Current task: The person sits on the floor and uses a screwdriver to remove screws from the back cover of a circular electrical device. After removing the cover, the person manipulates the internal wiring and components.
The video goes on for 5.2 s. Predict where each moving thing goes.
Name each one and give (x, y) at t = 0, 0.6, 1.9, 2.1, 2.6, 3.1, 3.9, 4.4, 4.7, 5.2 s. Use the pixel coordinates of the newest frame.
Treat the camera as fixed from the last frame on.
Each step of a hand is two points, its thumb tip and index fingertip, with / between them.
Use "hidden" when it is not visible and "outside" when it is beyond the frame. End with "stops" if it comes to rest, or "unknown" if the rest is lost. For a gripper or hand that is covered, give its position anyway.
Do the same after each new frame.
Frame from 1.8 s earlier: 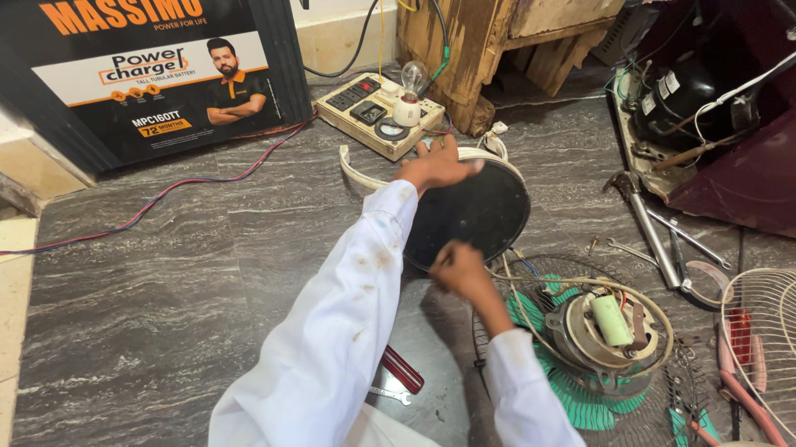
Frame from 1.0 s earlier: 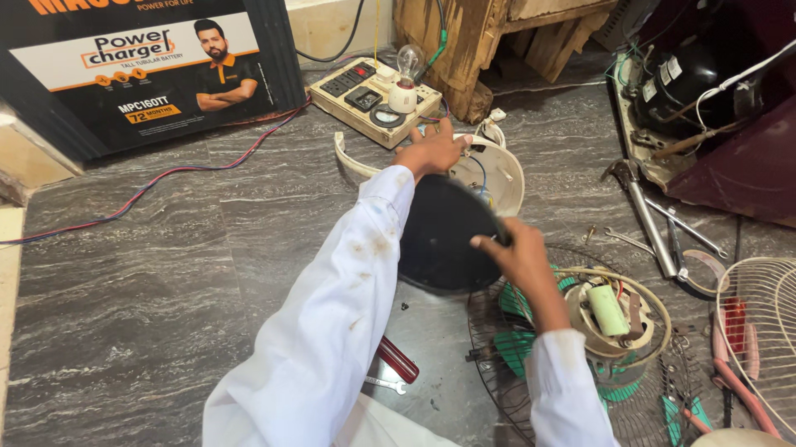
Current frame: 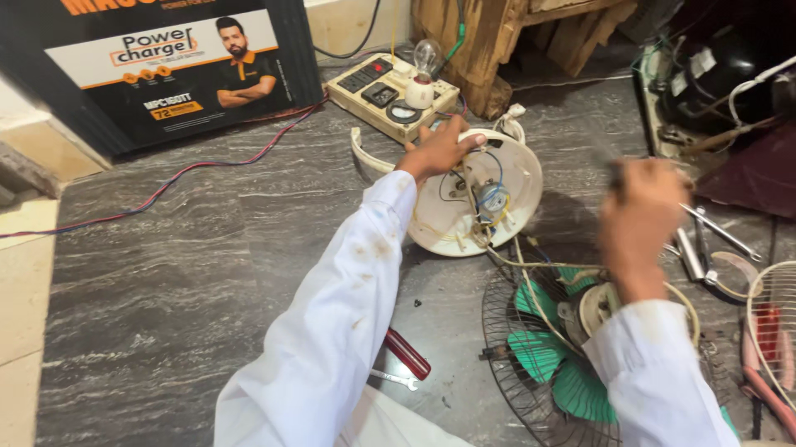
black round back cover: (618, 186) (583, 222) stops
cream round fan base with wiring: (474, 192) (477, 191) (468, 205) stops
left hand: (491, 135)/(470, 126) (489, 131)/(471, 128) (471, 154)/(445, 146) (471, 155)/(445, 146) (469, 156)/(446, 149) (477, 150)/(461, 138) (468, 259)/(475, 250) (459, 260)/(469, 250) (465, 260)/(474, 248) (481, 259)/(482, 244)
right hand: (620, 183)/(623, 166) (496, 270)/(504, 261) (483, 261)/(485, 242) (476, 256)/(478, 240) (476, 262)/(475, 247) (480, 262)/(483, 244) (487, 259)/(485, 246) (479, 265)/(484, 250) (479, 263)/(485, 257) (490, 250)/(495, 249)

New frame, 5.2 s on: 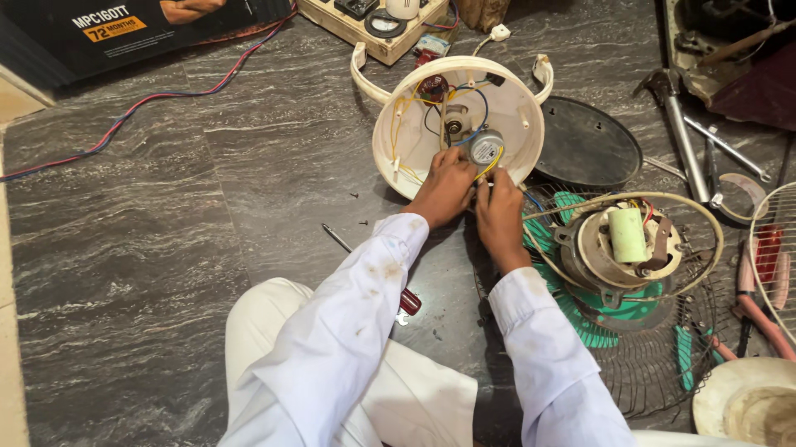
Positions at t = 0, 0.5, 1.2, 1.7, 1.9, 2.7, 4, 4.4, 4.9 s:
left hand: (472, 188)/(474, 172) (475, 191)/(475, 177) (474, 186)/(477, 180) (476, 183)/(476, 183) (473, 184)/(477, 180) (449, 193)/(461, 176) (464, 198)/(454, 178) (461, 199)/(459, 190) (488, 198)/(479, 186)
right hand: (482, 178)/(487, 177) (480, 193)/(490, 194) (479, 196)/(492, 199) (478, 197)/(488, 201) (481, 202)/(489, 204) (478, 195)/(480, 181) (485, 192)/(484, 175) (482, 195)/(481, 185) (495, 188)/(498, 186)

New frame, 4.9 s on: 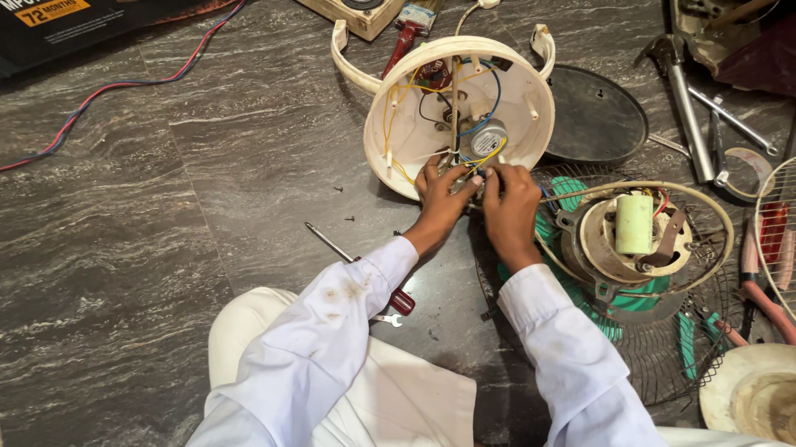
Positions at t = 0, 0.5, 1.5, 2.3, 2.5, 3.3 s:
cream round fan base with wiring: (459, 119) (460, 118) (463, 118) (457, 96) (460, 97) (451, 102)
beige motor cable: (672, 186) (674, 187) (670, 182) (648, 177) (647, 174) (600, 181)
small cream plastic clip: hidden hidden hidden hidden (461, 207) (442, 241)
left hand: (482, 181)/(472, 168) (465, 183)/(465, 165) (455, 189)/(455, 176) (460, 157)/(456, 151) (463, 158)/(459, 149) (469, 150)/(467, 152)
right hand: (489, 171)/(492, 168) (467, 185)/(482, 192) (461, 191)/(475, 196) (488, 198)/(483, 201) (473, 215)/(473, 221) (470, 157)/(481, 156)

